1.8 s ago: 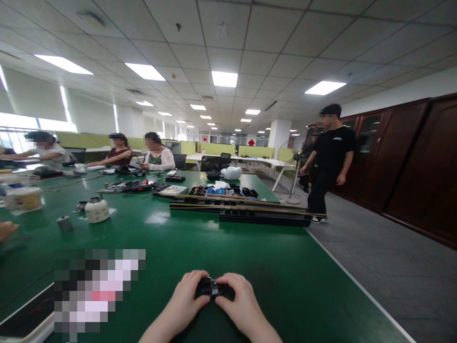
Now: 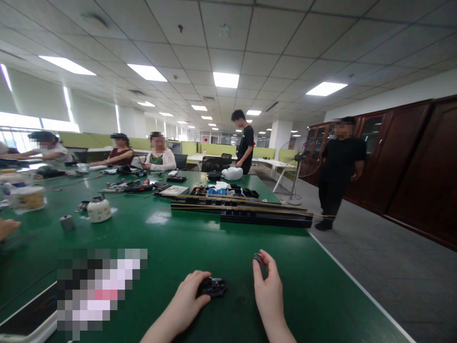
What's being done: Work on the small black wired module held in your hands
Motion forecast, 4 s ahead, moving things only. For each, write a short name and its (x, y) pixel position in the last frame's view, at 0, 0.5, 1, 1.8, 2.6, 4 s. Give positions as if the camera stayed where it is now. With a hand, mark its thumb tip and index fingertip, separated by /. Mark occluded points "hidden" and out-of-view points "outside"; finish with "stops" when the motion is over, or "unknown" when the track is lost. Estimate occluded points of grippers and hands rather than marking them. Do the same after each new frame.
small gray connector piece: (257, 257) (238, 270) (219, 283) (215, 291) stops
right hand: (256, 260)/(259, 253) (237, 274)/(237, 270) (221, 287)/(218, 278) (217, 297)/(212, 287) stops

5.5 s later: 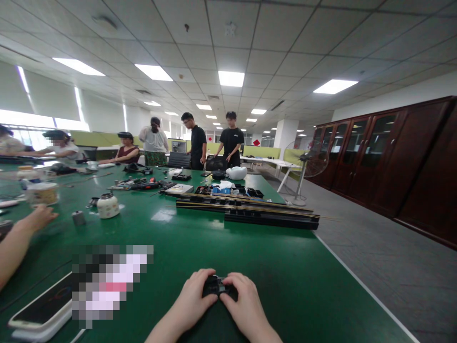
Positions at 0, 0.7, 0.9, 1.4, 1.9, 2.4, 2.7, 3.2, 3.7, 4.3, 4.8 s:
small gray connector piece: (222, 288) (222, 287) (222, 287) (232, 274) (262, 259) (265, 256) (246, 269) (222, 287) (221, 290) (221, 290) (221, 282)
left hand: (210, 298)/(216, 275) (210, 298)/(216, 274) (210, 297)/(217, 277) (208, 297)/(216, 277) (209, 296)/(217, 277) (208, 296)/(216, 277) (208, 298)/(216, 278) (208, 297)/(216, 279) (209, 296)/(216, 277) (210, 294)/(217, 275) (216, 287)/(217, 265)
right hand: (226, 295)/(222, 286) (226, 293)/(221, 285) (225, 293)/(221, 285) (234, 279)/(232, 271) (259, 261)/(263, 255) (264, 260)/(266, 253) (245, 273)/(245, 267) (224, 292)/(219, 284) (224, 297)/(217, 287) (225, 296)/(218, 287) (227, 290)/(226, 271)

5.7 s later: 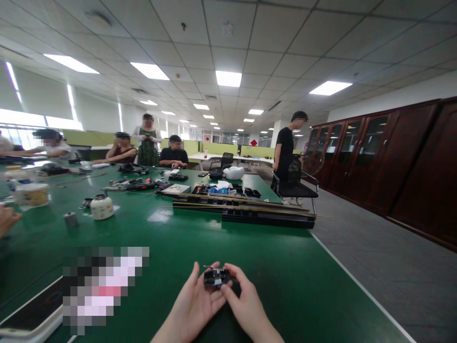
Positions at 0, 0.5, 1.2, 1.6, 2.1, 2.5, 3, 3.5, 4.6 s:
right hand: (225, 288)/(223, 266) (225, 288)/(223, 267) (224, 290)/(221, 270) (224, 292)/(217, 276) (224, 293)/(218, 274) (224, 292)/(217, 275) (223, 294)/(217, 276) (223, 293)/(217, 280) (222, 293)/(216, 283)

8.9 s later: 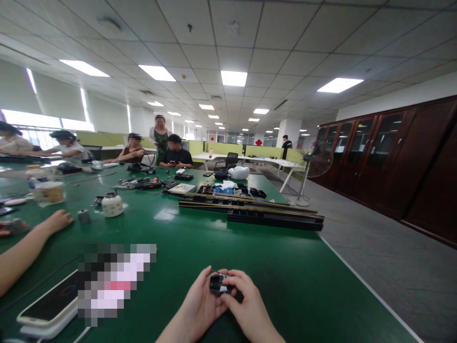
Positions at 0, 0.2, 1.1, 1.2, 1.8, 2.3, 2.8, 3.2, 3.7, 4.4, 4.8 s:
small gray connector piece: (224, 289) (224, 289) (223, 289) (223, 289) (240, 273) (261, 260) (262, 261) (243, 273) (225, 286) (223, 291) (223, 292)
right hand: (227, 297)/(220, 286) (227, 297)/(220, 286) (227, 297)/(220, 287) (228, 296)/(221, 286) (240, 277)/(238, 267) (261, 263)/(261, 254) (261, 264)/(263, 254) (243, 277)/(242, 268) (225, 293)/(221, 283) (227, 297)/(220, 290) (227, 298)/(219, 291)

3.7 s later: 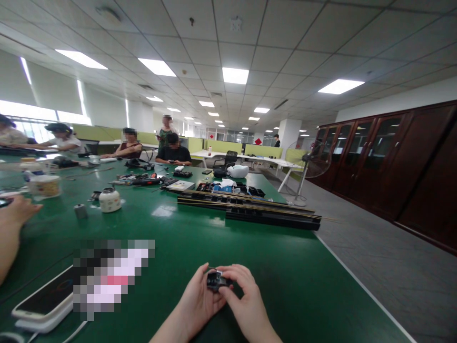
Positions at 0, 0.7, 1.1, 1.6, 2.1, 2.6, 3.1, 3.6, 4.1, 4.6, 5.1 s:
small black wired module: (217, 281) (218, 283) (217, 283) (218, 280) (224, 274) (224, 273) (221, 275) (222, 277) (222, 277) (222, 273) (223, 272)
left hand: (213, 264)/(221, 269) (215, 266)/(220, 274) (214, 266)/(220, 273) (215, 264)/(222, 268) (224, 279)/(220, 258) (223, 282)/(219, 259) (223, 283)/(220, 260) (223, 292)/(222, 261) (223, 288)/(219, 263) (216, 275)/(218, 260) (223, 282)/(220, 257)
right hand: (223, 288)/(219, 279) (225, 293)/(218, 286) (225, 294)/(217, 287) (228, 294)/(221, 272) (229, 284)/(231, 264) (228, 280)/(231, 264) (227, 284)/(225, 276) (227, 287)/(225, 273) (227, 286)/(225, 274) (229, 283)/(228, 268) (228, 282)/(227, 270)

